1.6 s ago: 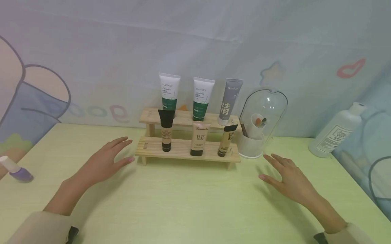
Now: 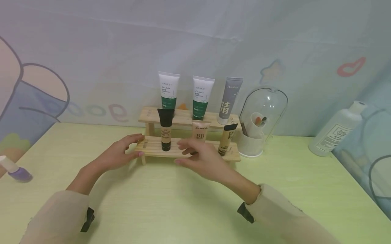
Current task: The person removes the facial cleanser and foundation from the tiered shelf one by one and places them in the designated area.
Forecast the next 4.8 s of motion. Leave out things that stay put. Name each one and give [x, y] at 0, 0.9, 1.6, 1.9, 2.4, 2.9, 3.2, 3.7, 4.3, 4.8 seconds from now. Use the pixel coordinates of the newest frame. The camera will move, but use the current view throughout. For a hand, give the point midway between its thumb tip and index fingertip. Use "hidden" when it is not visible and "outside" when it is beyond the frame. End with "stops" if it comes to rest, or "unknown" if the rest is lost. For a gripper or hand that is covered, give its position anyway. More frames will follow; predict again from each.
slim black and beige foundation tube: [166, 130] [166, 130] [165, 130] [164, 131] [164, 136] [166, 145] [170, 154] [187, 170] [224, 169] [262, 165]
right hand: [177, 151] [169, 140] [166, 133] [165, 132] [164, 137] [167, 146] [170, 154] [187, 170] [220, 169] [257, 166]

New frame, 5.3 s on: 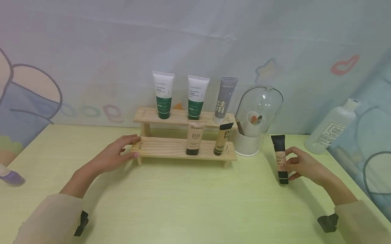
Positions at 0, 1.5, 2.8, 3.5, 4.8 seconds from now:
slim black and beige foundation tube: [281, 159] [274, 154] [277, 156] stops
right hand: [274, 159] [267, 152] [273, 154] [277, 155] [238, 157]

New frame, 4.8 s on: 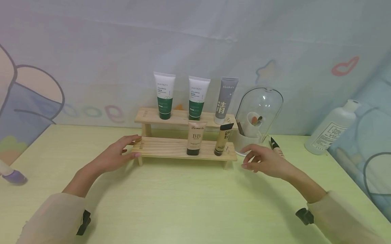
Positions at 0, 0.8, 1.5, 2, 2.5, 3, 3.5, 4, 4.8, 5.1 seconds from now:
peach BB cream tube with black cap: [195, 139] [195, 139] [195, 139] [195, 138] [195, 139] [195, 140] [200, 145] [215, 154] [261, 160] [273, 158]
right hand: [238, 158] [207, 151] [198, 145] [197, 142] [196, 141] [195, 142] [200, 146] [214, 153] [258, 159] [270, 157]

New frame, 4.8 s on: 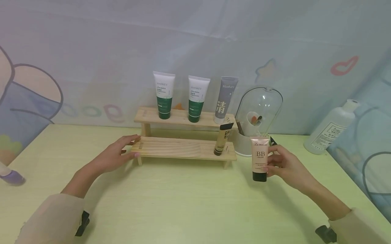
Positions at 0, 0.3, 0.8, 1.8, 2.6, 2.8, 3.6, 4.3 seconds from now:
peach BB cream tube with black cap: [260, 159] [272, 158] [285, 153] [297, 151] [292, 158] stops
right hand: [258, 159] [269, 157] [281, 152] [291, 147] [287, 152] [286, 153] [285, 157] [288, 156]

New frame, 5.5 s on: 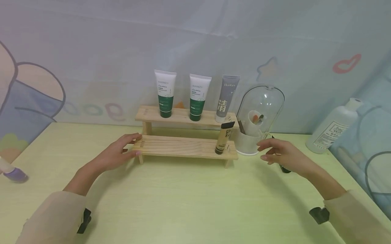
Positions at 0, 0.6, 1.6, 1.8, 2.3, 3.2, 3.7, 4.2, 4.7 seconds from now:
small gold foundation tube with black ends: [223, 138] [223, 138] [223, 138] [223, 138] [224, 139] [237, 143] [250, 145] [271, 148] [293, 144]
right hand: [253, 150] [232, 149] [221, 143] [220, 142] [221, 143] [234, 146] [246, 147] [265, 148] [286, 145]

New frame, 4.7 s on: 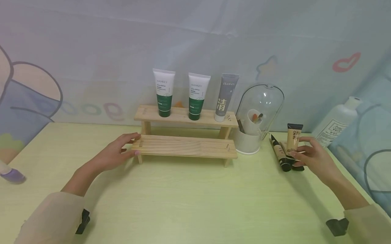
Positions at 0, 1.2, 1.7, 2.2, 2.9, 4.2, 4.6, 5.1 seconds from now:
small gold foundation tube with black ends: [293, 143] [310, 156] [305, 159] stops
right hand: [286, 144] [301, 153] [299, 155] [298, 156] [298, 156] [304, 158] [303, 156] [290, 149]

